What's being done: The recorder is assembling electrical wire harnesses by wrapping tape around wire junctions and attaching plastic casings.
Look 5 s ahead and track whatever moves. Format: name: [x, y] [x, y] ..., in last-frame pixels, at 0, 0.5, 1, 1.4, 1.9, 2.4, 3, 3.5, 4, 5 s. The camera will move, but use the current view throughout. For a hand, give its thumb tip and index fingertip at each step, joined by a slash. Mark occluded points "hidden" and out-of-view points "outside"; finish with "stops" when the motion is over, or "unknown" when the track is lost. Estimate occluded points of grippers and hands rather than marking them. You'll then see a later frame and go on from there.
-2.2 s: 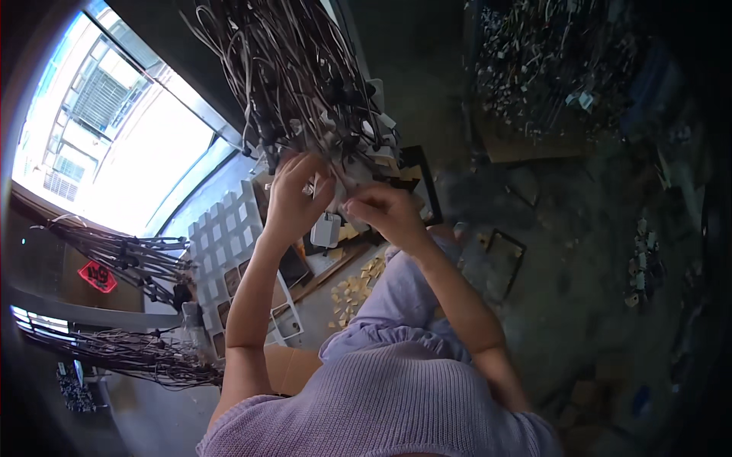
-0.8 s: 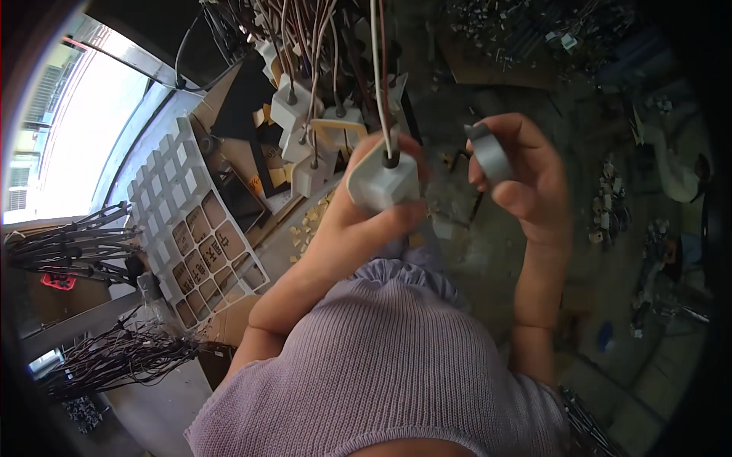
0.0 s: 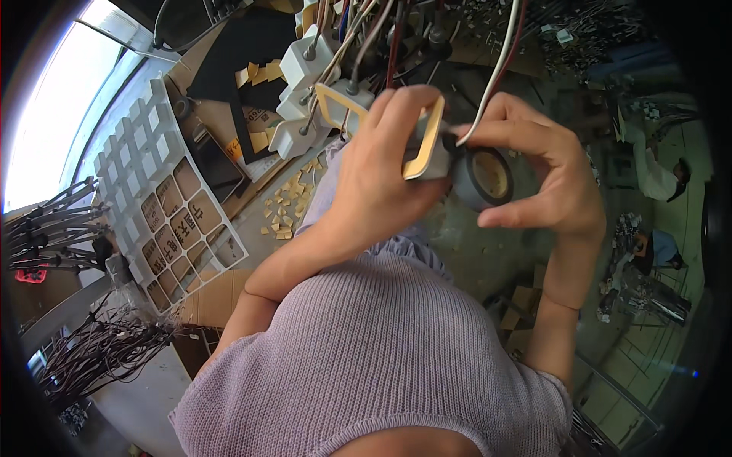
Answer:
gray tape roll: [483, 177] [439, 140] [427, 131] [478, 166] [453, 169] [382, 105] [481, 147] [493, 141] [468, 129] hidden
white wired plastic casing: [429, 144] [443, 227] [430, 223] [421, 153] [428, 251] [395, 134] [411, 156] [428, 199] [442, 184] [291, 275]
left hand: [440, 170]/[439, 109] [423, 232]/[493, 266] [412, 228]/[477, 260] [436, 176]/[435, 130] [397, 225]/[476, 291] [427, 157]/[427, 136] [430, 189]/[442, 160] [455, 182]/[456, 178] [469, 204]/[456, 161] [304, 315]/[320, 265]
right hand: [484, 231]/[459, 127] [487, 183]/[440, 89] [467, 178]/[451, 169] [459, 191]/[450, 143] [511, 252]/[417, 159] [516, 150]/[435, 123] [487, 176]/[451, 142] [469, 177]/[454, 141] [439, 144]/[434, 106] [381, 293]/[381, 272]

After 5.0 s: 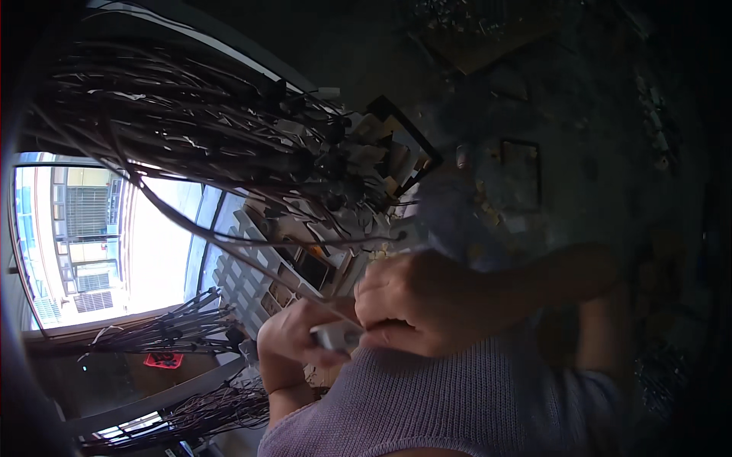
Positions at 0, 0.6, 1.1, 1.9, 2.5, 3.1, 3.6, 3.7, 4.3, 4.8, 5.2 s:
gray tape roll: hidden hidden hidden [451, 157] [501, 244] [458, 234] [429, 251] [382, 256] [407, 221] [453, 190] [370, 224]
white wired plastic casing: [335, 336] [233, 230] hidden hidden hidden hidden hidden hidden hidden hidden hidden
white wired plastic casing: hidden hidden hidden [401, 236] [436, 228] [432, 231] [427, 208] [422, 202] [430, 294] [429, 244] [417, 219]
bundle of wire harnesses with white casings: [229, 131] [229, 131] [203, 102] [316, 147] stops
left hand: [348, 362]/[358, 326] [237, 259]/[191, 263] [345, 160]/[341, 135] [387, 217]/[401, 193] [471, 264]/[464, 188] [454, 250]/[430, 195] [449, 214]/[412, 174] [457, 225]/[435, 172] [394, 311]/[468, 339] [421, 274]/[473, 247] [439, 221]/[424, 189]
right hand: [373, 342]/[378, 327] [341, 102]/[343, 109] [320, 120]/[318, 122] [433, 101]/[420, 116] [546, 196]/[493, 211] [458, 277]/[440, 207] [424, 289]/[416, 196] [401, 319]/[405, 175] [440, 253]/[417, 245] [472, 217]/[438, 214] [397, 254]/[404, 222]

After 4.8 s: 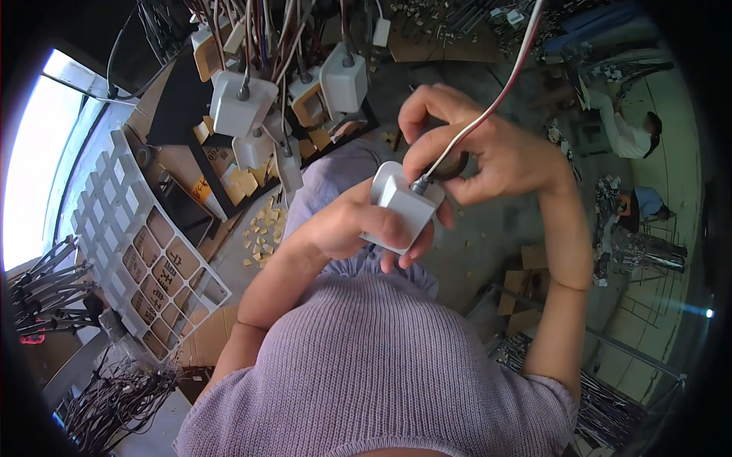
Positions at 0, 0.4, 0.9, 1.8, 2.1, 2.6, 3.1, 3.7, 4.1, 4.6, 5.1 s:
gray tape roll: [444, 158] [379, 163] [433, 167] [449, 181] [446, 188] [385, 158] [383, 193] hidden hidden hidden hidden
white wired plastic casing: [403, 207] [371, 176] [392, 235] [389, 173] [399, 229] [385, 212] [378, 235] [285, 314] [185, 183] hidden hidden
bundle of wire harnesses with white casings: [280, 57] [280, 57] [280, 57] [280, 57] [280, 57] [280, 57] [280, 57] [280, 57] [280, 57] outside outside
left hand: [403, 240]/[442, 220] [397, 185]/[391, 147] [358, 246]/[436, 266] [404, 189]/[397, 135] [420, 199]/[429, 194] [399, 177]/[408, 176] [389, 199]/[398, 184] [287, 330]/[307, 317] [139, 177]/[97, 148] [265, 17]/[251, 4] [165, 84]/[182, 53]
right hand: [450, 190]/[424, 176] [463, 208]/[400, 174] [440, 226]/[410, 181] [452, 176]/[418, 161] [443, 229]/[417, 114] [425, 188]/[413, 127] [389, 213]/[389, 160] [337, 307]/[334, 284] [347, 120]/[349, 125] [359, 33]/[350, 34] [277, 79]/[274, 77]

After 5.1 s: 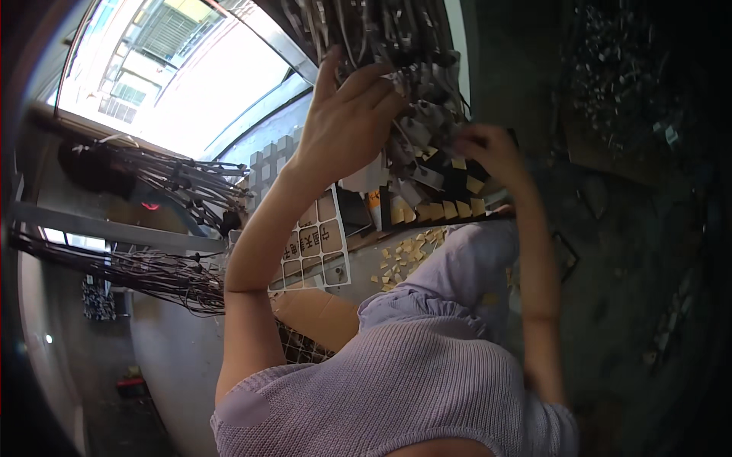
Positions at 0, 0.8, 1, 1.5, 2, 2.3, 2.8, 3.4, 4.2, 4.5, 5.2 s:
gray tape roll: hidden hidden hidden hidden hidden hidden hidden [496, 300] [528, 277] [511, 273] [490, 255]
white wired plastic casing: hidden [515, 281] [508, 283] [502, 270] [498, 262] [498, 258] [507, 248] [495, 234] [500, 266] [496, 244] [470, 304]
bundle of wire harnesses with white casings: [383, 51] [459, 179] stops
left hand: [379, 115]/[395, 101] [511, 299]/[529, 237] [499, 257]/[538, 244] [492, 231]/[527, 222] [486, 218]/[521, 221] [495, 225]/[523, 232] [512, 278]/[523, 238] [502, 260]/[515, 217] [502, 288]/[519, 245] [501, 260]/[510, 221] [452, 292]/[481, 346]
right hand: [459, 144]/[457, 142] [540, 294]/[538, 296] [537, 270]/[534, 271] [524, 256]/[525, 261] [518, 248]/[518, 251] [515, 248]/[516, 250] [531, 244]/[526, 238] [489, 333]/[497, 276] [515, 298]/[513, 260] [496, 305]/[506, 241] [507, 285]/[486, 258]

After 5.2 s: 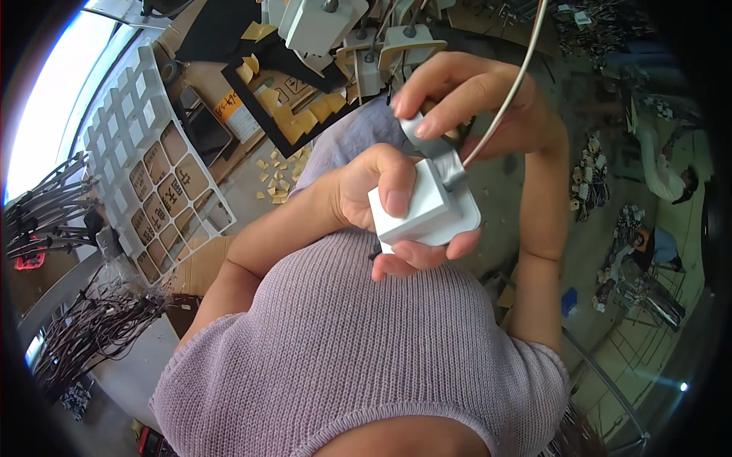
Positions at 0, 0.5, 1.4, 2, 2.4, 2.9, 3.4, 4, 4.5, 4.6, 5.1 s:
gray tape roll: [430, 129] [468, 112] [486, 119] [481, 117] [461, 102] [450, 114] [437, 148] hidden hidden hidden hidden
white wired plastic casing: [424, 208] [414, 147] [409, 147] [416, 167] [417, 144] [385, 152] [368, 188] [250, 92] hidden hidden hidden
bundle of wire harnesses with white casings: [360, 23] [360, 23] [360, 23] [360, 23] [360, 23] [360, 23] [360, 23] [360, 23] outside outside hidden
left hand: [392, 199]/[458, 261] [421, 171]/[454, 159] [416, 167]/[455, 165] [443, 157]/[463, 182] [438, 127]/[441, 119] [401, 112]/[415, 130] [401, 165]/[407, 166] [227, 110]/[179, 27] outside [138, 7]/outside [113, 17]/[127, 0]
right hand: [463, 167]/[429, 133] [466, 138]/[447, 118] [493, 136]/[453, 108] [469, 152]/[456, 124] [493, 127]/[480, 62] [460, 144]/[462, 117] [403, 159]/[408, 142] [396, 68]/[402, 84] [307, 149]/[315, 141] [335, 111]/[343, 108] [230, 218]/[238, 206]

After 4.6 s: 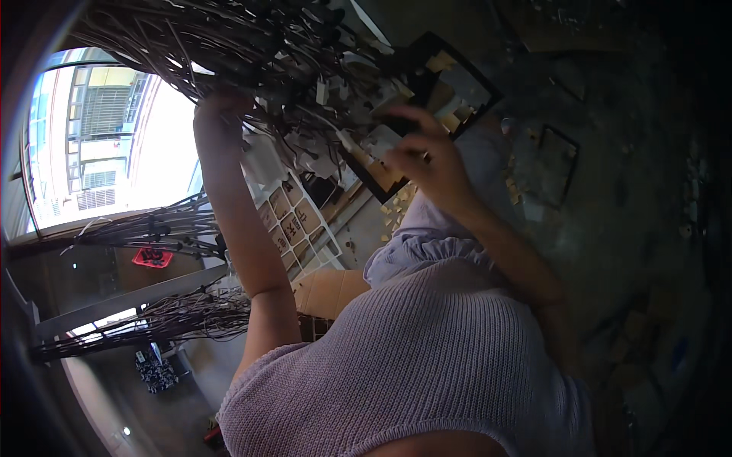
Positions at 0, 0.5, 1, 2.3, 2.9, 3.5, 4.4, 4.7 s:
gray tape roll: hidden hidden hidden [525, 114] [397, 126] [443, 117] [455, 169] [456, 179]
white wired plastic casing: hidden hidden hidden [478, 187] [418, 162] [397, 147] [426, 179] [431, 173]
bundle of wire harnesses with white casings: [240, 57] [207, 75] [184, 110] [286, 32] [339, 92] stops
left hand: [232, 98]/[230, 87] [215, 108]/[221, 97] [170, 156]/[199, 103] [312, 138]/[271, 106] [405, 154]/[387, 119] [428, 160]/[410, 114] [440, 206]/[429, 146] [445, 195]/[433, 141]
right hand: [389, 163]/[398, 160] [312, 242]/[321, 235] [399, 131]/[395, 140] [501, 74]/[440, 58] [355, 88]/[336, 63] [460, 67]/[423, 68] [454, 201]/[439, 147] [470, 215]/[435, 156]

